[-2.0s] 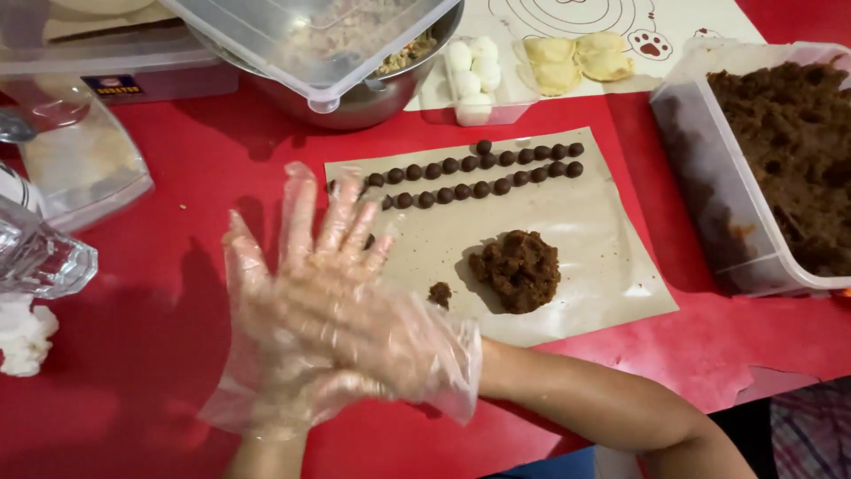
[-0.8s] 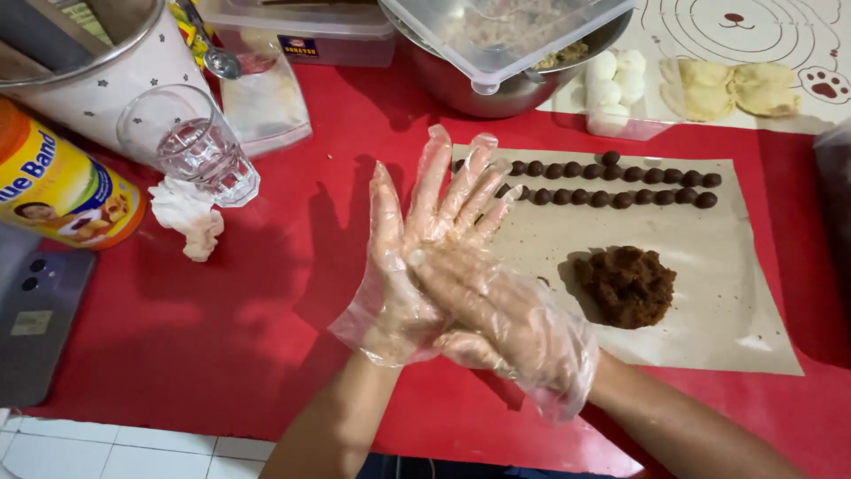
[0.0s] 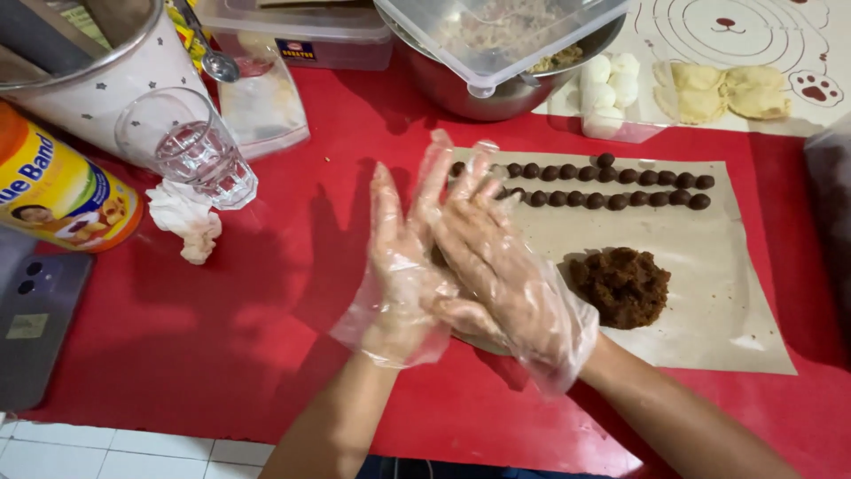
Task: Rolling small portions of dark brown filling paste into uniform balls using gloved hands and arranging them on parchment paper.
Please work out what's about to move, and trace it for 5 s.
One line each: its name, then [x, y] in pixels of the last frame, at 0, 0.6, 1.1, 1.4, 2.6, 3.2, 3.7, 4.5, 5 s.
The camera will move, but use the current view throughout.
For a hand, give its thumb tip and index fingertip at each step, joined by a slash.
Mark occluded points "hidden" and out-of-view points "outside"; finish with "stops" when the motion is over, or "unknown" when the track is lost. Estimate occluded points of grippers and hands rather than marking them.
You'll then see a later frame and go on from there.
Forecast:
small dark brown paste ball: [439, 255] [438, 254] [437, 253] hidden hidden [430, 253] [443, 250] [463, 246] [495, 222]
left hand: [376, 177]/[447, 134] [374, 176]/[447, 136] [379, 174]/[447, 134] [349, 177]/[418, 131] [361, 178]/[427, 132] [364, 172]/[429, 133] [365, 180]/[434, 141] [412, 203]/[361, 147] [368, 190]/[418, 140]
right hand: [431, 304]/[440, 229] [420, 314]/[417, 274] [468, 288]/[446, 219] [434, 352]/[419, 274] [441, 341]/[427, 270] [483, 264]/[474, 231] [436, 325]/[422, 258] [473, 258]/[459, 231] [497, 226]/[480, 200]

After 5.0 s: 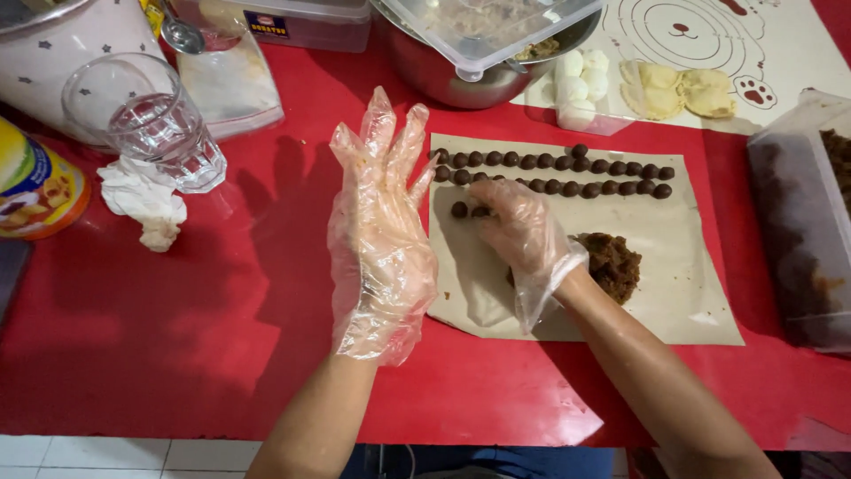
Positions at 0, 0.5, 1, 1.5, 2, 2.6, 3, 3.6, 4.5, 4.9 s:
small dark brown paste ball: [480, 212] [478, 216] [476, 213] [509, 195] [503, 221] [501, 230] [508, 226] [491, 205] [467, 230] [457, 241]
left hand: [359, 175]/[408, 126] [339, 173]/[398, 123] [324, 150]/[361, 99] [431, 168]/[448, 149] [497, 220]/[494, 196] [502, 228]/[491, 204] [500, 226]/[489, 203] [472, 210]/[490, 205] [489, 198]/[491, 191] [434, 168]/[495, 170]
right hand: [482, 216]/[465, 190] [486, 222]/[473, 201] [514, 196]/[492, 189] [504, 208]/[496, 178] [495, 232]/[499, 210] [509, 227]/[504, 214] [526, 223]/[522, 213] [517, 273]/[510, 266] [508, 222]/[510, 204] [465, 265]/[472, 218]

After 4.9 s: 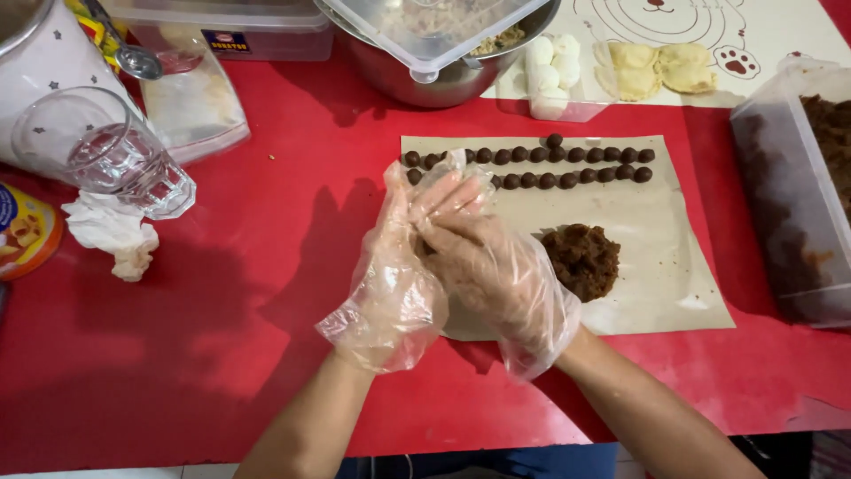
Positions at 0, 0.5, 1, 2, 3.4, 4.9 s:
small dark brown paste ball: [424, 246] hidden hidden hidden [403, 263] hidden
left hand: [391, 176]/[461, 171] [393, 183]/[415, 148] [346, 172]/[428, 148] [320, 180]/[396, 130] [318, 183]/[408, 133] [329, 180]/[418, 142]
right hand: [435, 270]/[434, 224] [433, 263]/[434, 240] [406, 315]/[401, 250] [403, 348]/[398, 252] [430, 304]/[415, 213] [407, 339]/[383, 243]

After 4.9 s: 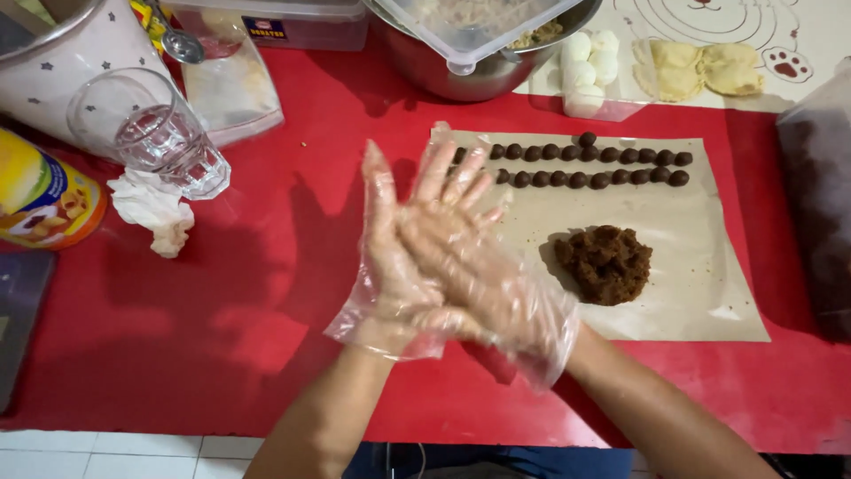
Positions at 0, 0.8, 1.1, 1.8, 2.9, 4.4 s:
small dark brown paste ball: hidden [431, 241] [428, 241] hidden [418, 240] [476, 203]
left hand: [361, 166]/[450, 132] [358, 164]/[442, 127] [357, 166]/[435, 125] [355, 163]/[442, 128] [344, 160]/[425, 120] [324, 176]/[325, 100]
right hand: [431, 327]/[411, 231] [439, 316]/[431, 223] [432, 315]/[429, 223] [430, 325]/[421, 240] [462, 289]/[449, 199] [471, 207]/[459, 183]

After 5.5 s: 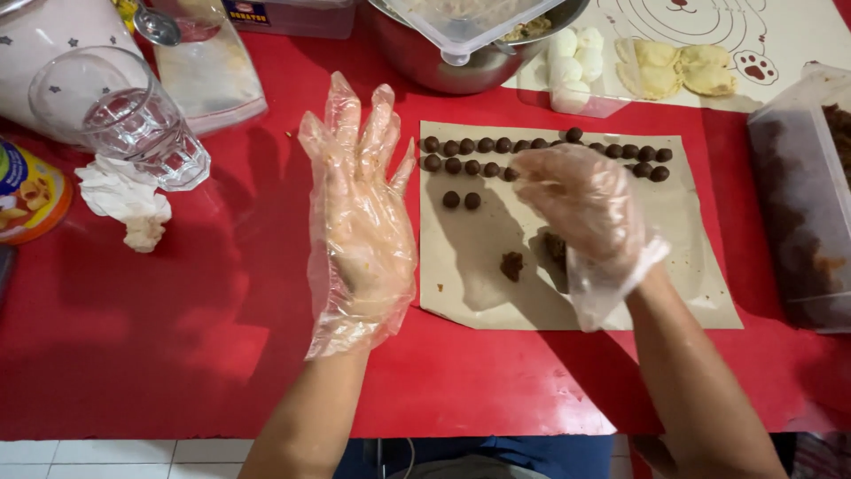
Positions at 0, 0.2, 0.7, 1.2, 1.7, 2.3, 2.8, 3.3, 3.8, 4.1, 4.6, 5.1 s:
small lump of brown paste: [512, 266] [512, 266] hidden hidden hidden [457, 229] [451, 230] [446, 232] [451, 235] stops
left hand: [306, 151]/[333, 86] [325, 152]/[347, 90] [323, 146]/[380, 91] [322, 137]/[382, 89] [332, 140]/[407, 102] [433, 136]/[503, 113] [428, 150]/[486, 137] [415, 151]/[478, 140] [425, 150]/[484, 143] [427, 150]/[484, 144] [430, 155]/[489, 141] [429, 162]/[495, 151]
right hand: [519, 183]/[509, 162] [540, 202]/[535, 193] [505, 257]/[499, 271] [465, 279]/[449, 263] [495, 245]/[473, 228] [478, 234]/[461, 211] [470, 247]/[460, 219] [676, 251]/[609, 187] [612, 209]/[594, 220] [604, 204]/[593, 213] [607, 194]/[597, 196] [493, 226]/[452, 208]

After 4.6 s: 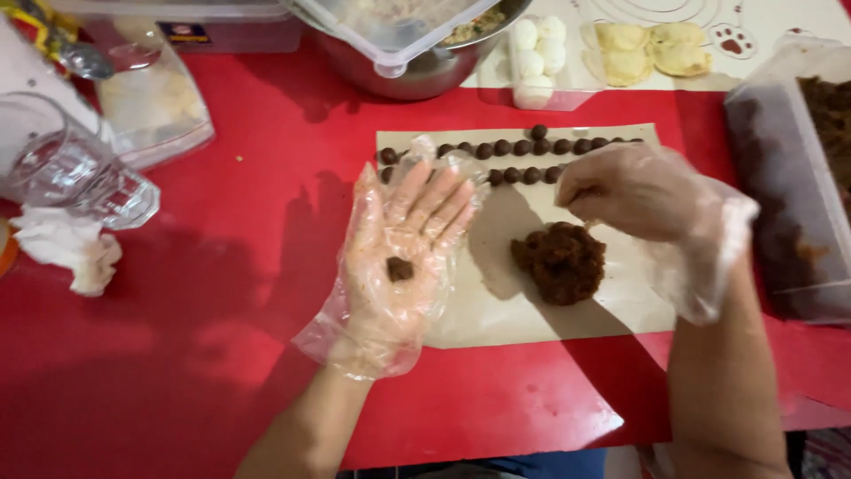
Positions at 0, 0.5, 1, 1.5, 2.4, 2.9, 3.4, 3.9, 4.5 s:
left hand: [366, 189]/[429, 167] [366, 197]/[442, 174] [364, 192]/[451, 174] [354, 192]/[442, 156] [343, 188]/[437, 156] [331, 189]/[436, 158] [320, 180]/[424, 140] [324, 184]/[426, 149] [326, 186]/[419, 149]
right hand: [568, 207]/[559, 208] [425, 270]/[385, 251] [422, 281]/[392, 260] [403, 290]/[390, 256] [393, 280]/[366, 270] [392, 305]/[370, 311] [414, 274]/[380, 251] [413, 306]/[396, 271] [438, 297]/[410, 251]

